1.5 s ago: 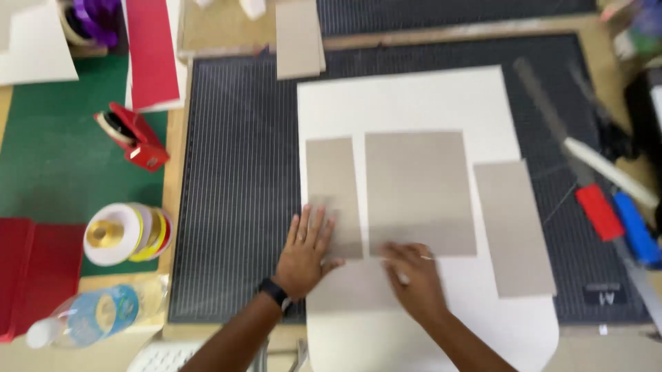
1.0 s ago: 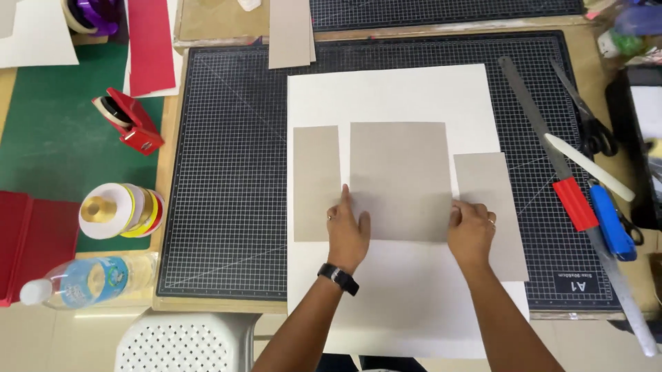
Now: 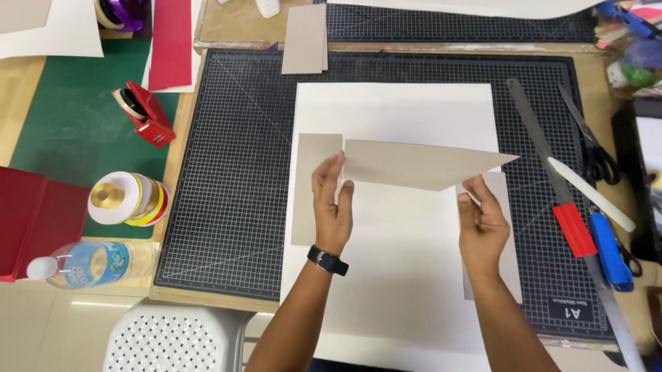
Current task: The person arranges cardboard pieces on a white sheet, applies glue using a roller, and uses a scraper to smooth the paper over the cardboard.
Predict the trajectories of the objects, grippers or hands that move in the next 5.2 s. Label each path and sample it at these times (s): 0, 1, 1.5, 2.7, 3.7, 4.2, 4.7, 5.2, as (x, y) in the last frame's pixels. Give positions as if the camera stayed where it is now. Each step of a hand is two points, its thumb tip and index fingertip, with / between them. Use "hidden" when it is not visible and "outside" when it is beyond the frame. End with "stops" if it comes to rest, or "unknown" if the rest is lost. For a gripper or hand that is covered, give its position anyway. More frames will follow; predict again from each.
large grey cardboard panel: (414, 165) (395, 189) (394, 187) (393, 188) (393, 189) (391, 189) stops
left hand: (346, 181)/(342, 153) (342, 204)/(344, 187) (342, 203)/(343, 187) (339, 200)/(343, 188) (341, 223)/(344, 192) (352, 209)/(345, 149) stops
right hand: (463, 197)/(476, 175) (445, 213)/(450, 195) (443, 211)/(448, 194) (441, 210)/(446, 194) (435, 213)/(445, 196) (416, 213)/(445, 197) (408, 211)/(444, 193) (399, 209)/(441, 191)

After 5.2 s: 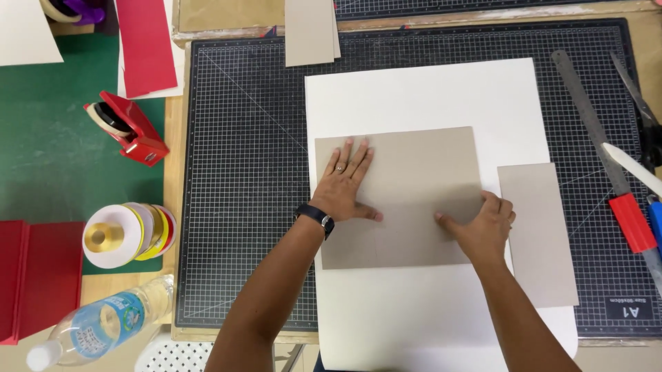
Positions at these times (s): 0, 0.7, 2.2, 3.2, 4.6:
narrow grey cardboard panel: (537, 234) (537, 234) (537, 234) (537, 234) outside
left hand: (383, 220)/(373, 151) (384, 220)/(374, 151) (382, 265)/(386, 194) (475, 193)/(471, 137) outside
right hand: (440, 219)/(484, 195) (403, 164)/(402, 151) (376, 142)/(373, 137) (487, 265)/(481, 252) (632, 317)/outside

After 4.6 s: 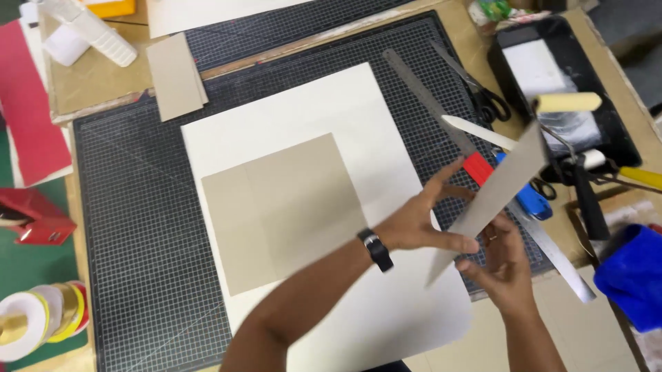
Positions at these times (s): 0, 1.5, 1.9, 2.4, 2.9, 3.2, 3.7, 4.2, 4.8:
narrow grey cardboard panel: (494, 196) (378, 175) (377, 176) stops
left hand: (466, 245)/(458, 156) (337, 153)/(336, 141) (335, 153)/(335, 139) (335, 154)/(337, 139) (335, 154)/(337, 140) (336, 155)/(337, 140) (339, 157)/(338, 141) (357, 186)/(337, 145) (372, 237)/(349, 181)
right hand: (461, 262)/(485, 213) (353, 197)/(377, 166) (355, 198)/(378, 168) (353, 199)/(378, 169) (352, 198)/(378, 168) (352, 198)/(378, 168) (353, 200)/(378, 167) (358, 204)/(377, 170) (367, 211)/(381, 170)

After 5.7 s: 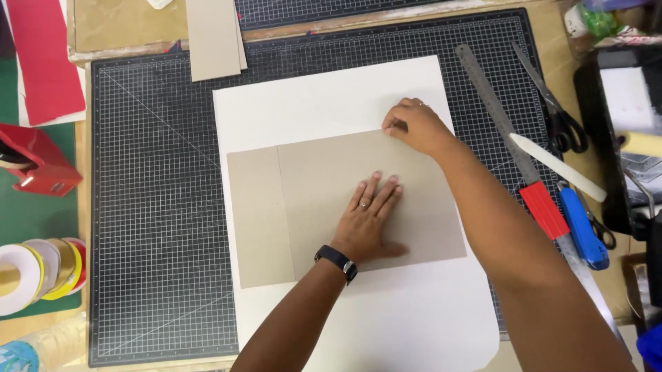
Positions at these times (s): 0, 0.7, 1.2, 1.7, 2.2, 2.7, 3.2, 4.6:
left hand: (407, 253)/(400, 189) (408, 254)/(399, 189) (407, 253)/(399, 188) (407, 255)/(399, 190) (407, 255)/(403, 191) (411, 240)/(402, 185) (409, 193)/(392, 152) (319, 212)/(296, 180)
right hand: (388, 132)/(386, 128) (388, 134)/(386, 131) (426, 150)/(432, 129) (424, 228)/(455, 206) (425, 225)/(452, 203) (422, 146)/(423, 124) (417, 154)/(421, 127) (419, 219)/(425, 194)

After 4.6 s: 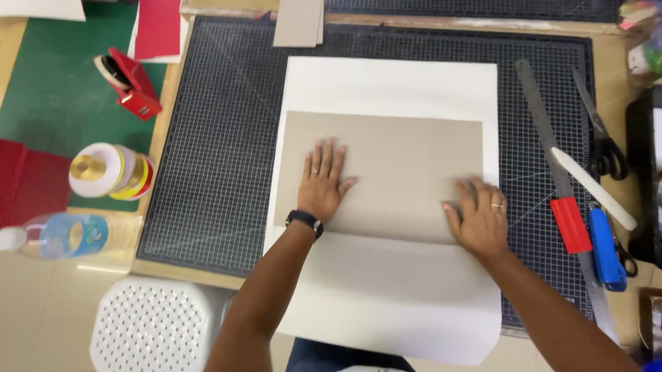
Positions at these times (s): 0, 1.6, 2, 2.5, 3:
large white paper sheet: (386, 191) hidden (343, 174) (338, 170) (338, 170)
red plastic scraper: (571, 224) (558, 224) (560, 214) (552, 206) (426, 188)
right hand: (446, 205)/(456, 184) (546, 240)/(568, 227) (561, 221)/(580, 216) (549, 216)/(565, 198) (432, 197)/(431, 187)

